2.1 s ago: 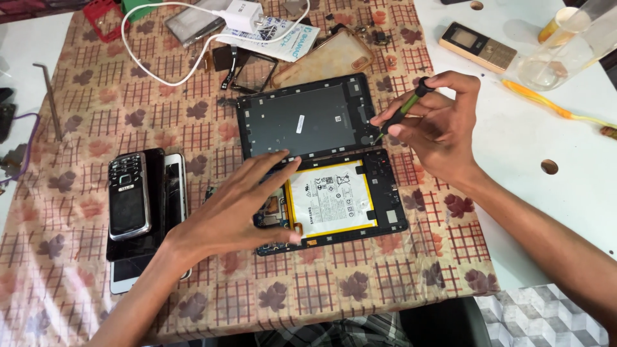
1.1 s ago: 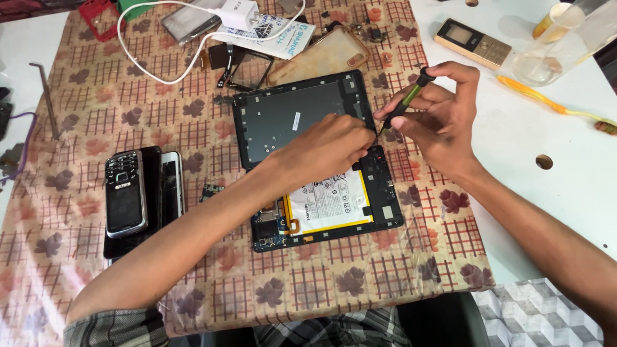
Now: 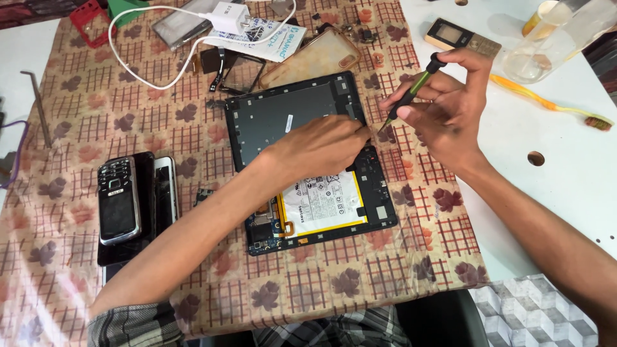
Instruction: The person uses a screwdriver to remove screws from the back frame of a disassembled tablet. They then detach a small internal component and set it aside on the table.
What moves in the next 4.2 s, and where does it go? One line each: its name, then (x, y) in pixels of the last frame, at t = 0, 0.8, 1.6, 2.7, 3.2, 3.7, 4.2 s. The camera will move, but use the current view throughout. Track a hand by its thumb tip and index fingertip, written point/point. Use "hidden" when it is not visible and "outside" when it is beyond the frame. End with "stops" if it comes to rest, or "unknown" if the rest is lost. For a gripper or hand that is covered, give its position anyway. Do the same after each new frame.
green and black screwdriver: (412, 92) (414, 92) (416, 92) (415, 92) (406, 101) (396, 118) (398, 118)
left hand: (346, 142)/(353, 137) (350, 152)/(354, 144) (351, 151)/(352, 143) (303, 120)/(303, 109) (277, 121)/(286, 122) (278, 123)/(293, 123) (279, 133)/(296, 132)
right hand: (401, 107)/(441, 68) (401, 109)/(440, 70) (404, 109)/(444, 69) (403, 108)/(441, 68) (394, 119)/(425, 77) (391, 135)/(408, 89) (391, 134)/(410, 90)

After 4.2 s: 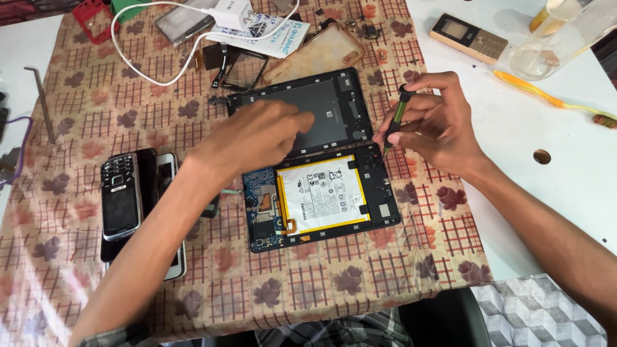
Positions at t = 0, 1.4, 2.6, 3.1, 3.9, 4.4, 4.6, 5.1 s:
green and black screwdriver: (397, 117) (395, 125) (392, 126) (396, 123) (394, 125) (408, 111) (396, 119) (383, 155)
left hand: (277, 132)/(295, 131) (297, 249)/(300, 175) stops
right hand: (391, 133)/(409, 88) (390, 139)/(408, 101) (393, 150)/(405, 104) (388, 136)/(408, 94) (391, 145)/(403, 100) (402, 130)/(429, 86) (397, 144)/(386, 115) (387, 165)/(378, 155)

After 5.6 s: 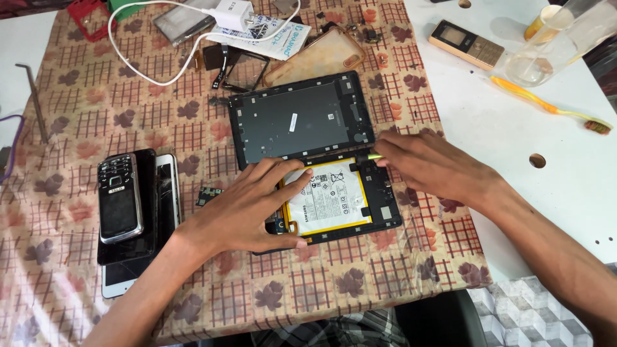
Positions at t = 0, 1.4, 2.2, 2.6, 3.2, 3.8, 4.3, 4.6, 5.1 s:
green and black screwdriver: (377, 157) (366, 129) (398, 151) (399, 155) (399, 156) (399, 155) (395, 149) (391, 156) (395, 152)
right hand: (406, 173)/(383, 148) (366, 145)/(358, 137) (401, 153)/(410, 119) (402, 157)/(411, 128) (397, 170)/(409, 136) (396, 169)/(406, 137) (387, 167)/(401, 124) (389, 188)/(402, 138) (385, 190)/(407, 132)

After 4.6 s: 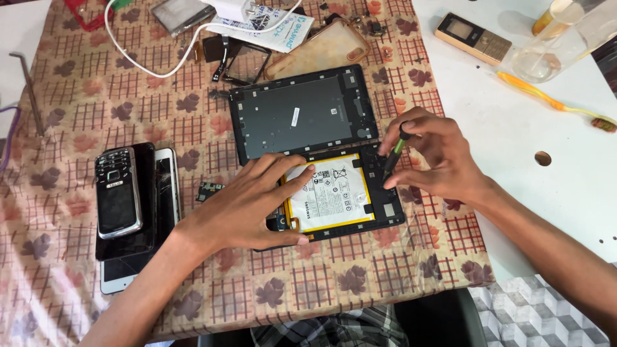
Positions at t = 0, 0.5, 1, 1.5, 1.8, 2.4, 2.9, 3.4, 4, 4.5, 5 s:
green and black screwdriver: (396, 151) (400, 147) (401, 147) (398, 152) (398, 149) (395, 151) (399, 149) (396, 152) (398, 148) (413, 137) (417, 129)
left hand: (303, 247)/(305, 172) (304, 247)/(306, 170) (302, 245)/(306, 171) (302, 245)/(304, 172) (303, 245)/(304, 171) (302, 247)/(304, 172) (301, 245)/(305, 171) (304, 246)/(306, 170) (303, 244)/(305, 172) (304, 246)/(306, 171) (341, 199)/(338, 163)
right hand: (393, 183)/(408, 133) (389, 186)/(414, 127) (390, 170)/(413, 121) (394, 168)/(408, 128) (391, 167)/(411, 125) (390, 184)/(408, 132) (393, 169)/(405, 128) (389, 184)/(406, 131) (397, 171)/(409, 129) (407, 156)/(435, 112) (401, 143)/(451, 105)

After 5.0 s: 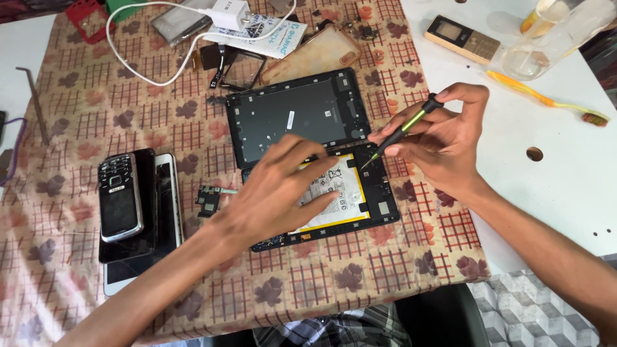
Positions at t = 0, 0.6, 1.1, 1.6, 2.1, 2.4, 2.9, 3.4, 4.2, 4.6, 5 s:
green and black screwdriver: (405, 127) (418, 119) (422, 115) (417, 121) (406, 138) (406, 140) (406, 139) (406, 140) (394, 152) (391, 154) (390, 148)
left hand: (334, 197)/(331, 163) (343, 161)/(340, 165) (271, 126)/(277, 120) (274, 128)/(277, 122) (304, 239)/(301, 167) stops
right hand: (391, 141)/(436, 102) (403, 133)/(453, 97) (409, 131)/(459, 92) (405, 136)/(446, 90) (401, 153)/(424, 111) (403, 154)/(425, 112) (403, 154)/(427, 112) (403, 156)/(424, 115) (389, 183)/(403, 134) (395, 184)/(399, 137) (390, 182)/(399, 129)

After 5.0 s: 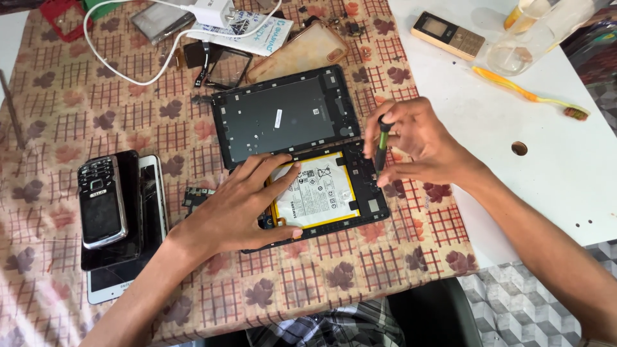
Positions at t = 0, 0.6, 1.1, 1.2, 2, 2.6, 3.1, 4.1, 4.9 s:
green and black screwdriver: (382, 146) (384, 145) (390, 142) (390, 141) (383, 148) (394, 139) (394, 141) (391, 150) (382, 153)
right hand: (383, 179)/(389, 126) (377, 171)/(392, 116) (383, 156)/(399, 113) (386, 157)/(399, 114) (387, 168)/(388, 130) (388, 159)/(408, 114) (388, 159)/(410, 115) (389, 181)/(403, 130) (380, 192)/(389, 133)

